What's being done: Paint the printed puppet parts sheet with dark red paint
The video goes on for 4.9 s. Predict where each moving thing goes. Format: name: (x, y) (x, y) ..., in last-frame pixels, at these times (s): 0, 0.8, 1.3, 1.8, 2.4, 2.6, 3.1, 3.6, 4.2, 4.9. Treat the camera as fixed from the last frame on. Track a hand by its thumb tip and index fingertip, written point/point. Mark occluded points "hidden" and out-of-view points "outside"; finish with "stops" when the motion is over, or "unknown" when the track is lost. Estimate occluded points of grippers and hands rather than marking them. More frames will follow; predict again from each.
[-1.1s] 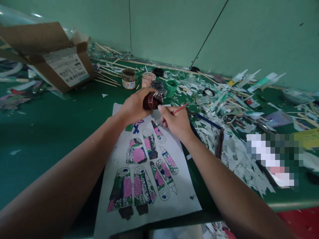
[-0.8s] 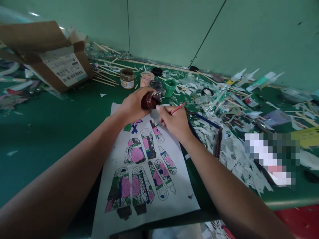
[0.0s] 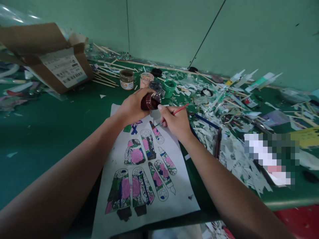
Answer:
thin red-handled paintbrush: (172, 114) (178, 110) (180, 107) (173, 113) stops
right hand: (158, 107)/(162, 123) (174, 97)/(163, 108) (186, 90)/(171, 105) (160, 102)/(165, 119) (159, 106)/(166, 121) (158, 106)/(166, 122) (159, 106)/(167, 121) (159, 106)/(169, 122) stops

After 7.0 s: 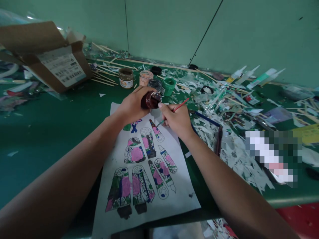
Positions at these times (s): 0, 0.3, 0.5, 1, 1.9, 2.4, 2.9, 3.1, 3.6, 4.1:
dark red paint jar: (151, 100) (151, 100) (151, 100) (151, 100) (146, 92) (143, 88) (150, 97) (152, 95) (145, 90) (145, 91)
thin red-handled paintbrush: (172, 112) (172, 112) (172, 111) (174, 110) (172, 110) (202, 103) (186, 106) (182, 107) (182, 112) (172, 114)
right hand: (159, 103)/(163, 120) (159, 104)/(163, 120) (159, 104)/(163, 121) (161, 101)/(165, 118) (168, 93)/(165, 111) (203, 85)/(185, 104) (179, 96)/(167, 106) (173, 99)/(164, 109) (178, 94)/(171, 115) (157, 106)/(164, 122)

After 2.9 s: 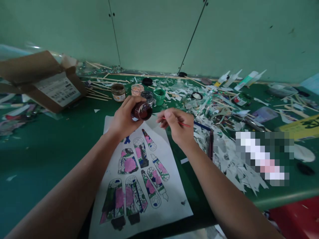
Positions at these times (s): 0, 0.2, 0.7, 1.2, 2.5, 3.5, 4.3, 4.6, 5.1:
dark red paint jar: (142, 111) (143, 110) (136, 106) (136, 107) (139, 107) (143, 111) (145, 112) (142, 109) (142, 109)
thin red-handled paintbrush: (173, 120) (169, 121) (171, 125) (163, 126) (163, 127) (163, 127) stops
left hand: (142, 117)/(146, 103) (143, 117)/(146, 103) (141, 113)/(139, 97) (143, 113)/(138, 96) (145, 114)/(141, 98) (150, 118)/(147, 102) (149, 119)/(148, 103) (148, 116)/(144, 102) (149, 115)/(143, 101)
right hand: (165, 112)/(157, 121) (161, 115)/(154, 123) (165, 109)/(161, 127) (149, 119)/(156, 134) (150, 121)/(158, 135) stops

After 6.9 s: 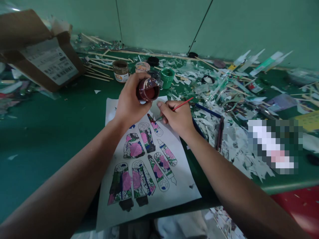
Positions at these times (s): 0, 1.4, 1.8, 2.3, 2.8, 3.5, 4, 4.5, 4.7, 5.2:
dark red paint jar: (148, 90) (147, 90) (149, 91) (149, 90) (149, 91) (149, 91) (152, 96) (153, 97) (153, 97) (149, 92)
thin red-handled paintbrush: (173, 109) (172, 110) (173, 110) (172, 111) (171, 111) (171, 111) (188, 104) (184, 103) (185, 103) (174, 109)
left hand: (152, 99)/(151, 80) (153, 99)/(152, 80) (153, 100)/(151, 82) (154, 98)/(151, 81) (153, 99)/(151, 82) (153, 100)/(153, 81) (154, 104)/(158, 87) (152, 106)/(159, 87) (152, 105)/(159, 87) (152, 99)/(153, 82)
right hand: (157, 102)/(164, 118) (158, 104)/(165, 119) (158, 104)/(165, 119) (157, 105)/(166, 121) (157, 106)/(166, 121) (157, 107)/(166, 122) (192, 85)/(171, 104) (177, 89)/(170, 104) (178, 89)/(170, 104) (157, 101)/(167, 118)

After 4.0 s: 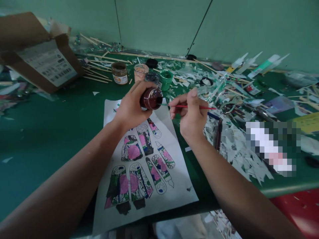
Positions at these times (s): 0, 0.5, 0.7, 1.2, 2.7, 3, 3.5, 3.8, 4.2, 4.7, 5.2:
thin red-handled paintbrush: (186, 107) (182, 106) (184, 106) (173, 111) (170, 112) (171, 111) (170, 112) (171, 113) (172, 112) (179, 110) (184, 109)
left hand: (153, 106)/(157, 89) (151, 108)/(158, 90) (152, 107)/(158, 89) (151, 102)/(152, 85) (153, 103)/(152, 85) (153, 103)/(152, 85) (153, 103)/(152, 85) (153, 103)/(152, 85) (153, 102)/(152, 86) (153, 103)/(153, 86) (151, 107)/(158, 90)
right hand: (190, 88)/(170, 106) (176, 92)/(169, 106) (176, 92)/(169, 106) (156, 104)/(166, 120) (155, 108)/(165, 123) (155, 108)/(166, 122) (155, 109)/(167, 123) (155, 109)/(167, 123) (155, 107)/(165, 122) (168, 96)/(167, 115) (176, 93)/(168, 108)

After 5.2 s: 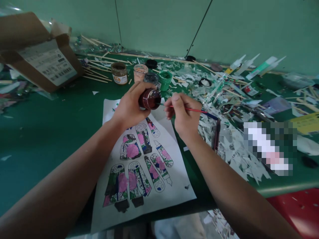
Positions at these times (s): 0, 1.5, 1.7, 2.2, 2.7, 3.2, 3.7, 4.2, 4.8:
dark red paint jar: (150, 99) (145, 92) (144, 93) (145, 93) stops
thin red-handled paintbrush: (182, 108) (170, 110) (170, 110) (169, 111) stops
left hand: (150, 107)/(156, 89) (147, 103)/(148, 83) (147, 103)/(148, 84) (147, 102)/(150, 84) (145, 102)/(150, 84) (145, 103)/(150, 85) (147, 103)/(151, 85) stops
right hand: (174, 93)/(167, 108) (154, 103)/(164, 119) (154, 102)/(165, 119) (154, 106)/(166, 120) (152, 108)/(165, 122) stops

